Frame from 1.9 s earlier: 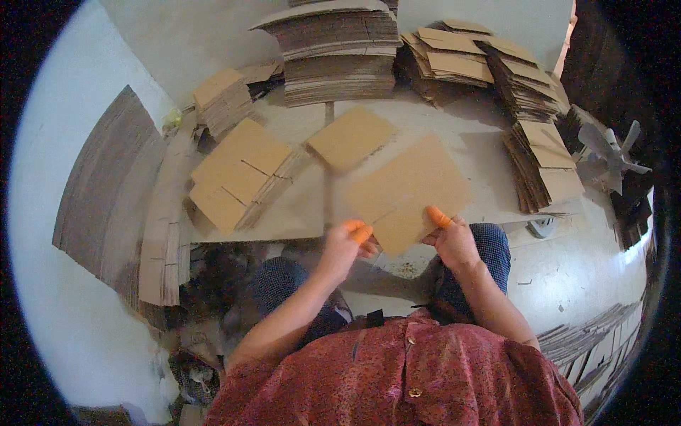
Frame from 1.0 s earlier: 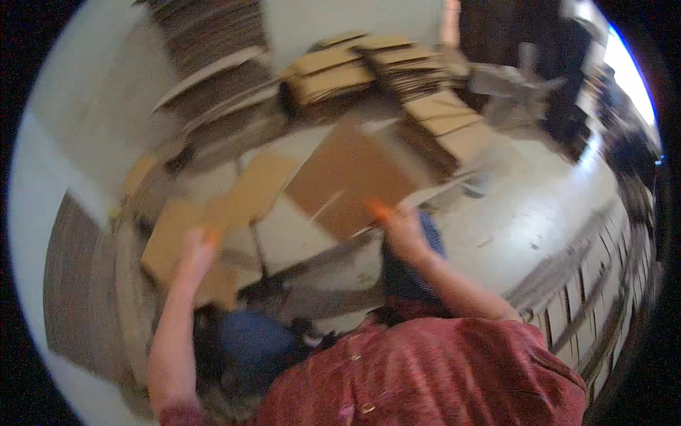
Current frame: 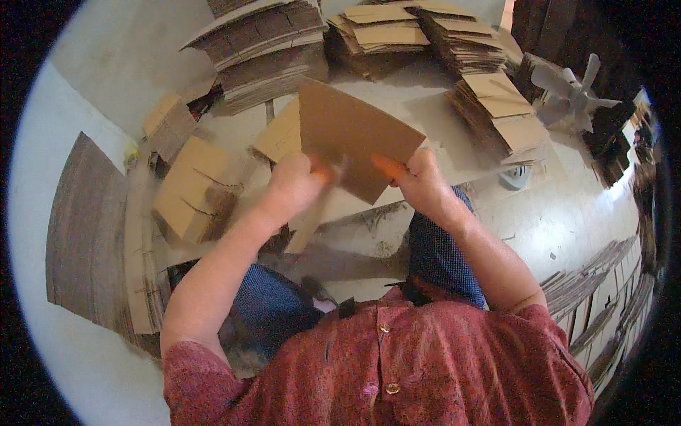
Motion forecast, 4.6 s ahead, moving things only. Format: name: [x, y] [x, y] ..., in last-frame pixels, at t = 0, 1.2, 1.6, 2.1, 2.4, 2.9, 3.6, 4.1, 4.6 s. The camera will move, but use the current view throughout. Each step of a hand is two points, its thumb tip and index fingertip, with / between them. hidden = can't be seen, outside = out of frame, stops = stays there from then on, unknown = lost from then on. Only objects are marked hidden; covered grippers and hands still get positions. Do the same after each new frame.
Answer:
single-slot cardboard sheet: [353, 138] [409, 128] [409, 128] [409, 128] [409, 166] [424, 127] [467, 43] [494, 92] [489, 94]
double-slot cardboard sheet: [313, 215] [380, 138] [380, 138] [380, 138] [358, 166] [370, 163] [473, 75] [502, 110] hidden
single-slot cardboard sheet: [281, 136] [301, 129] [301, 87] [436, 61] [412, 93] [384, 154] [483, 96] [517, 126] [515, 131]
single-slot cardboard sheet: hidden hidden [306, 135] [306, 135] [306, 135] [306, 135] [306, 135] [313, 128] [374, 154]
left hand: [332, 169]/[322, 176] [283, 138]/[277, 140] [281, 125]/[275, 103] [349, 158]/[335, 138] [350, 166]/[345, 153] [342, 162]/[342, 143] [384, 188]/[370, 151] [298, 171]/[291, 154] [312, 219]/[304, 195]
right hand: [378, 167]/[386, 173] [429, 121]/[440, 98] [352, 124]/[355, 113] [468, 110]/[462, 107] [443, 136]/[446, 134] [416, 167]/[420, 153] [495, 123]/[493, 101] [483, 130]/[493, 115] [403, 163]/[396, 159]

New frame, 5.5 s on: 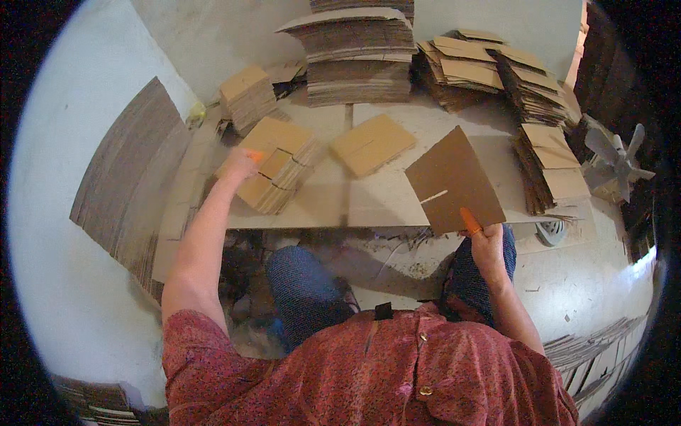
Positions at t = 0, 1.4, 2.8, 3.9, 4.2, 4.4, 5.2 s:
single-slot cardboard sheet: [455, 183] [465, 152] [498, 187] [477, 150] [536, 105] [573, 94] [551, 140]
double-slot cardboard sheet: [266, 158] [437, 167] [453, 179] [471, 174] [532, 129] [577, 107] hidden
single-slot cardboard sheet: [372, 144] [364, 141] [531, 116] [472, 218] [536, 155] [583, 121] [565, 176]
single-slot cardboard sheet: hidden hidden [378, 143] [378, 143] [378, 143] [378, 143] [358, 133]
left hand: [260, 157]/[257, 164] [351, 169]/[347, 167] [433, 196]/[423, 198] [473, 206]/[468, 168] [451, 215]/[446, 175] [393, 183]/[380, 154] [350, 150]/[342, 151]
right hand: [464, 216]/[463, 205] [473, 171]/[477, 175] [547, 157]/[544, 149] [480, 183]/[472, 177] [551, 177]/[555, 157] [572, 153]/[577, 132] [464, 186]/[468, 178]

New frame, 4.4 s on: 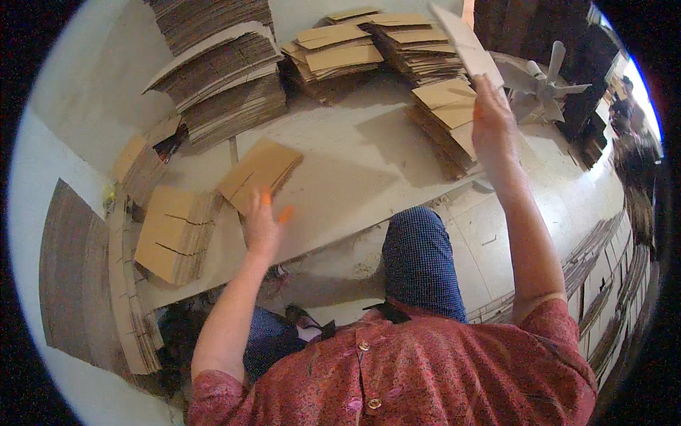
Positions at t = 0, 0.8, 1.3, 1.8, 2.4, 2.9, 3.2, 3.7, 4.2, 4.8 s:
single-slot cardboard sheet: [458, 37] [449, 97] stops
single-slot cardboard sheet: [480, 64] [478, 130] stops
single-slot cardboard sheet: [260, 174] [242, 170] [299, 205] [327, 187] [283, 168] [327, 198] [349, 169] [363, 146] [363, 146] [377, 137]
double-slot cardboard sheet: [167, 232] [167, 232] [167, 232] [164, 231] [206, 211] [285, 233] [311, 192] [314, 177] [314, 177] [321, 183]
single-slot cardboard sheet: hidden hidden [240, 180] [240, 180] [240, 180] [240, 180] [240, 180] [254, 163] [352, 93] [353, 125]
left hand: [289, 208]/[267, 185] [241, 189]/[235, 192] [284, 239]/[280, 222] [184, 243]/[174, 244] [208, 212]/[203, 208] [289, 211]/[286, 209] [257, 198]/[254, 191] [235, 185]/[232, 181] [310, 189]/[284, 160] [316, 200]/[311, 189]
right hand: [476, 105]/[475, 79] [359, 188]/[363, 177] [328, 202]/[321, 196] [358, 214]/[360, 214] [334, 211]/[326, 192] [348, 204]/[363, 210] [369, 183]/[377, 179] [377, 140]/[389, 126] [409, 125]/[392, 107] [403, 156]/[412, 159]

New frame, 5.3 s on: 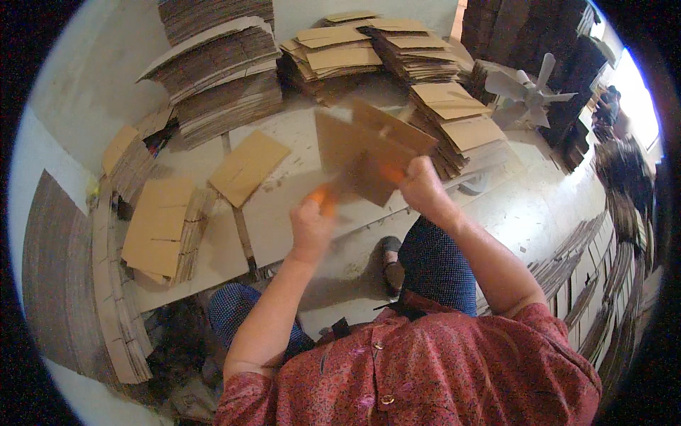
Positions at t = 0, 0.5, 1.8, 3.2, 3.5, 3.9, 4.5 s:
single-slot cardboard sheet: [397, 130] [396, 143] [448, 98] [457, 104] stops
double-slot cardboard sheet: [351, 176] [365, 156] [460, 110] hidden hidden hidden hidden
single-slot cardboard sheet: [360, 154] [367, 177] [479, 130] [481, 136] stops
single-slot cardboard sheet: [248, 167] [248, 167] [246, 165] [307, 163] [316, 179] [350, 158] [350, 153]
double-slot cardboard sheet: [159, 226] [159, 226] [159, 226] [217, 222] [279, 251] [321, 189] [317, 187]
single-slot cardboard sheet: hidden hidden hidden [238, 169] [238, 169] [238, 169] [248, 155]
left hand: [334, 197]/[330, 189] [327, 188]/[329, 169] [246, 199]/[236, 195] [213, 214]/[211, 214] [281, 212]/[277, 212] [252, 195]/[237, 179] [227, 178]/[223, 180]
right hand: [390, 172]/[395, 177] [421, 135]/[433, 119] [443, 135]/[442, 121] [332, 202]/[328, 189] [340, 207]/[349, 210] [360, 182]/[367, 184] [385, 159]/[389, 137]

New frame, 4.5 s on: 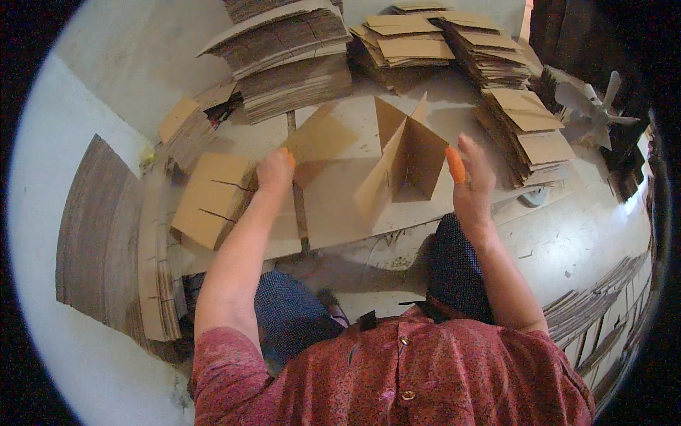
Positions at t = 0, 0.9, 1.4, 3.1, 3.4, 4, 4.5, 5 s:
single-slot cardboard sheet: [419, 147] [419, 147] [435, 146] [527, 111] stops
double-slot cardboard sheet: [385, 170] [385, 170] [383, 188] hidden hidden hidden hidden hidden
single-slot cardboard sheet: [314, 136] [459, 89] [397, 175] [552, 148] stops
single-slot cardboard sheet: hidden [318, 154] [318, 154] [331, 140] [380, 179] [395, 191] [427, 175] [449, 139]
double-slot cardboard sheet: [211, 198] [211, 198] [211, 198] [211, 198] [211, 198] [208, 190] [247, 162] [331, 200]
left hand: [290, 156]/[285, 158] [372, 193]/[361, 167] [375, 197]/[372, 186] [309, 183]/[309, 172] [339, 237]/[334, 217] [235, 201]/[223, 201] [243, 173]/[239, 177] [339, 187]/[334, 193]
right hand: [453, 158]/[460, 136] [473, 132]/[468, 123] [416, 198]/[417, 193] [416, 175]/[409, 181] [410, 185]/[402, 183] [421, 211]/[429, 214] [442, 205]/[438, 193] [447, 180]/[444, 180]

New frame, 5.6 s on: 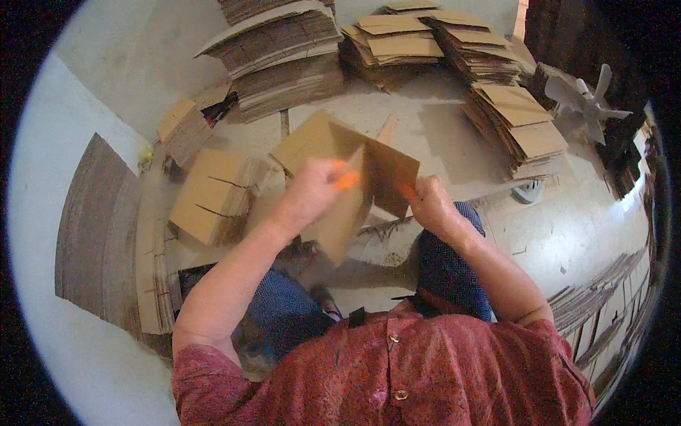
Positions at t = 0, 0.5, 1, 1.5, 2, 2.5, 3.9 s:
single-slot cardboard sheet: [385, 168] [401, 132] [396, 135] [396, 135] [396, 135] [396, 135] [413, 166]
double-slot cardboard sheet: [347, 208] [383, 154] [372, 154] [372, 154] [372, 154] [361, 157] [364, 168]
single-slot cardboard sheet: [306, 142] [306, 142] [300, 136] [269, 105] [422, 69] [432, 105] [377, 165]
left hand: [357, 178]/[350, 180] [327, 165]/[313, 151] [302, 165]/[295, 164] [262, 134]/[262, 124] [329, 144]/[294, 113] [352, 171]/[347, 170] [371, 182]/[361, 162]
right hand: [401, 187]/[414, 191] [433, 157]/[440, 165] [440, 145]/[446, 132] [408, 125]/[429, 82] [469, 114]/[467, 98] [473, 123]/[471, 108] [375, 127]/[365, 91]

